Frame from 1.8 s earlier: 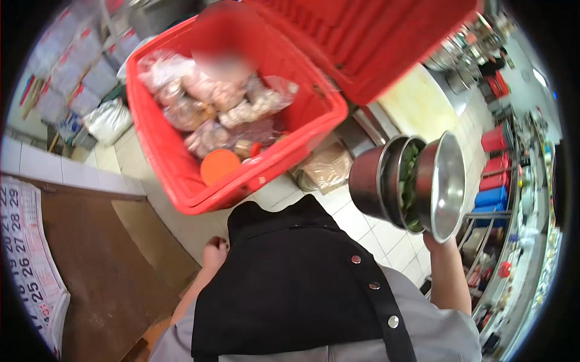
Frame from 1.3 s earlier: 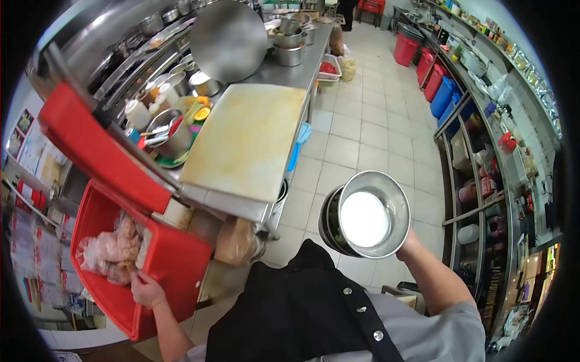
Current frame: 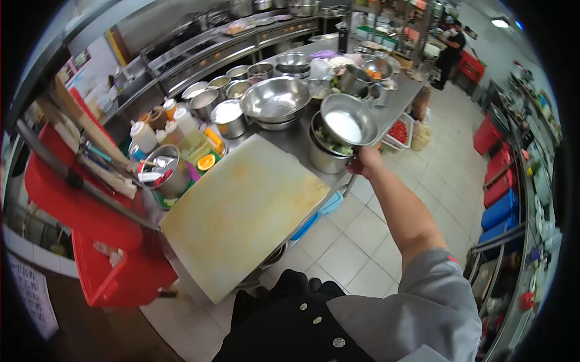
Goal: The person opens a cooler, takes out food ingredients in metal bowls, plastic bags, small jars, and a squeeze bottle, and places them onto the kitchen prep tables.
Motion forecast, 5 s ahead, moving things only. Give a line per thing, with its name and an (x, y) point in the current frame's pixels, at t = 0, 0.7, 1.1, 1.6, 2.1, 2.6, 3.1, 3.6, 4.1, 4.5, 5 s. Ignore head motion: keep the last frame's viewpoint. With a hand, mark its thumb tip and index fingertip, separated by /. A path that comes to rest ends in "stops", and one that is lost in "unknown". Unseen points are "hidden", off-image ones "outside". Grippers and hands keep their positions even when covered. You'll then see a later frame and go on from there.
plastic bag of pink raw meat: (104, 224) (104, 224) (104, 224) (102, 225) (115, 221) (80, 234) (132, 299) (197, 211) (139, 234) stops

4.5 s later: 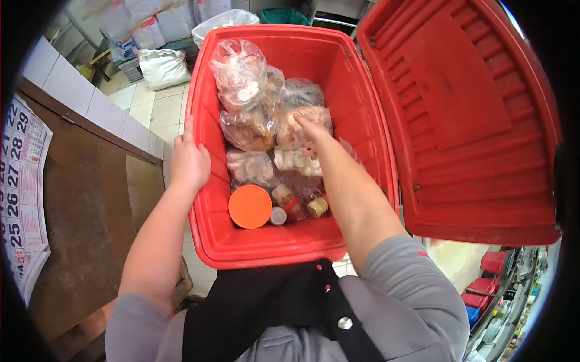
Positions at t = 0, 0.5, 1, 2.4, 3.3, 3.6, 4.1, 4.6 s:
plastic bag of orange-pink meat: (302, 127) (306, 128) (328, 137) (472, 216) hidden hidden hidden hidden
bunch of small plastic bags of pale seafood: (292, 160) (292, 160) (292, 160) (292, 160) (310, 162) (300, 178) (270, 175) (301, 169)
left hand: (199, 146)/(188, 116) (198, 146)/(187, 116) (199, 149)/(188, 118) (204, 189)/(188, 157) (198, 158)/(186, 129) stops
right hand: (293, 119)/(302, 129) (298, 119)/(299, 125) (358, 137)/(334, 130) (475, 228)/(474, 226) (334, 159)/(334, 158) (303, 180)/(308, 172) (253, 168)/(257, 160) (297, 164)/(298, 162)

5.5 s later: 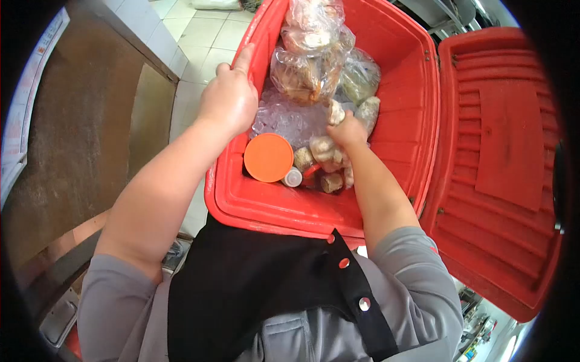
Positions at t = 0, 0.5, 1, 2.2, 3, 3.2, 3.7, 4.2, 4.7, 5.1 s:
bunch of small plastic bags of pale seafood: (333, 143) (396, 160) (422, 325) hidden hidden hidden hidden hidden hidden hidden
red-lidded jar of beige pieces: (304, 158) (304, 158) (304, 158) (304, 158) (304, 158) (304, 158) (308, 160) (363, 94) (360, 67) (360, 62)
red-lidded labelled jar with orange spot: (312, 176) (312, 176) (312, 176) (312, 176) (312, 176) (312, 176) (312, 176) (312, 171) (306, 167) (324, 158)
left hand: (247, 85)/(245, 47) (249, 86)/(248, 48) (245, 79)/(254, 42) (256, 74)/(256, 40) (260, 136)/(260, 131) (273, 142)/(275, 135) (306, 169)/(320, 157) (367, 109)/(368, 87) (377, 69)/(367, 59) (374, 66)/(361, 56)
right hand: (330, 127)/(347, 117) (399, 159)/(403, 136) (427, 331)/(434, 314) (467, 255)/(474, 252) (383, 226)/(381, 221) (349, 172)/(349, 168) (344, 169)/(341, 166) (312, 176)/(319, 175) (296, 178)/(315, 170) (326, 161)/(332, 152)

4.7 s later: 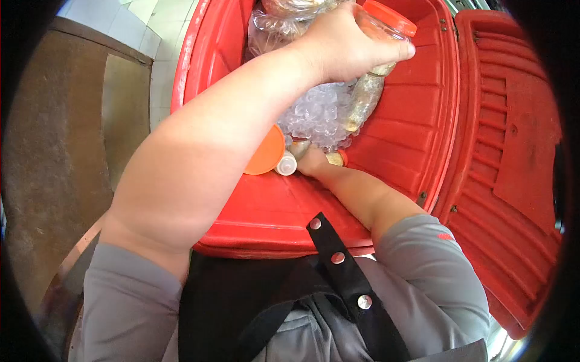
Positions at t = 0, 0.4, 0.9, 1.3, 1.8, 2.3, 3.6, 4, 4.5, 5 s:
red-lidded jar of beige pieces: (381, 38) (377, 29) (385, 21) (382, 0) (394, 6) outside (435, 72) (414, 301) (399, 347) (409, 339)
red-lidded labelled jar with orange spot: (301, 151) (322, 145) (426, 96) (390, 64) (399, 73) (372, 24) (435, 152) (383, 332) (385, 358) (402, 346)
red-lidded jar of pale yellow pieces: (336, 158) (336, 158) (336, 158) (336, 158) (336, 158) (336, 158) (413, 297) (368, 349) outside (345, 361)
left hand: (407, 44)/(387, 26) (400, 37)/(375, 20) outside/(419, 6) outside outside/(392, 9) outside (427, 48)/(442, 84) (409, 312)/(405, 303) (405, 343)/(389, 347) (415, 334)/(404, 338)
right hand: (290, 163)/(311, 151) (325, 147)/(331, 134) (440, 97)/(433, 79) (410, 56)/(397, 53) (426, 52)/(396, 60) (451, 32)/(412, 30) (389, 306)/(431, 271) (357, 350)/(379, 340) outside/(332, 360) (343, 359)/(343, 358)

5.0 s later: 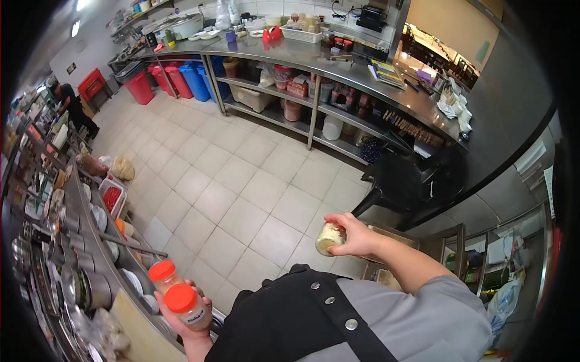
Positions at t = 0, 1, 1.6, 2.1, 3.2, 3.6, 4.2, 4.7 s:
red-lidded jar of beige pieces: (167, 279) (257, 50) (273, 17) (293, 19) (306, 14) (320, 14) stops
red-lidded labelled jar with orange spot: (188, 307) (239, 91) (255, 50) (276, 42) (291, 41) (307, 41) (351, 47) (355, 49)
red-lidded jar of pale yellow pieces: (331, 237) (321, 71) (342, 54) (361, 43) (358, 40) (362, 39) stops
left hand: (156, 293)/(180, 279) (229, 74)/(247, 76) (251, 37)/(263, 41) (271, 32)/(282, 35) (286, 29)/(295, 33) (302, 30)/(310, 35) (297, 34)/(303, 39) (301, 32)/(305, 38)
right hand: (332, 253)/(329, 220) (325, 70)/(319, 68) (354, 48)/(337, 46) (360, 40)/(359, 43) (349, 37)/(353, 36) (311, 35)/(314, 34) (347, 42)/(353, 42) (360, 42)/(368, 40)

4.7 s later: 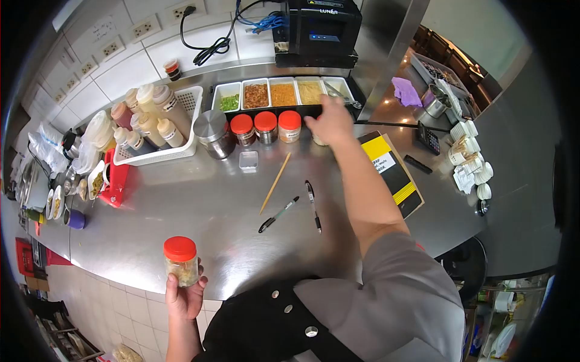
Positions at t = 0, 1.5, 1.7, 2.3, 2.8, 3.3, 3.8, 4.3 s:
red-lidded jar of beige pieces: (182, 261) (202, 270) (213, 263) (333, 155) (338, 124) (334, 126) (283, 195) hidden
red-lidded jar of pale yellow pieces: (321, 134) (312, 127) (312, 127) (312, 127) (312, 127) (312, 127) (312, 127) hidden
black-handled scissors: hidden (345, 163) (345, 168) (343, 183) (343, 183) (343, 183) hidden hidden
black and yellow notebook: (390, 175) (402, 183) (397, 188) (397, 188) (397, 188) (397, 188) (397, 188) hidden
left hand: (168, 274)/(184, 254) (174, 279)/(193, 257) (186, 272)/(204, 251) (199, 267)/(202, 248) (158, 295)/(161, 289) (192, 329)/(193, 330) (204, 353)/(205, 356) outside
right hand: (307, 122)/(322, 102) (346, 166)/(348, 158) (306, 196)/(299, 167) (320, 161)/(328, 137) (329, 131)/(349, 108) (318, 135)/(344, 126) (203, 250)/(204, 248) (159, 353)/(157, 347)

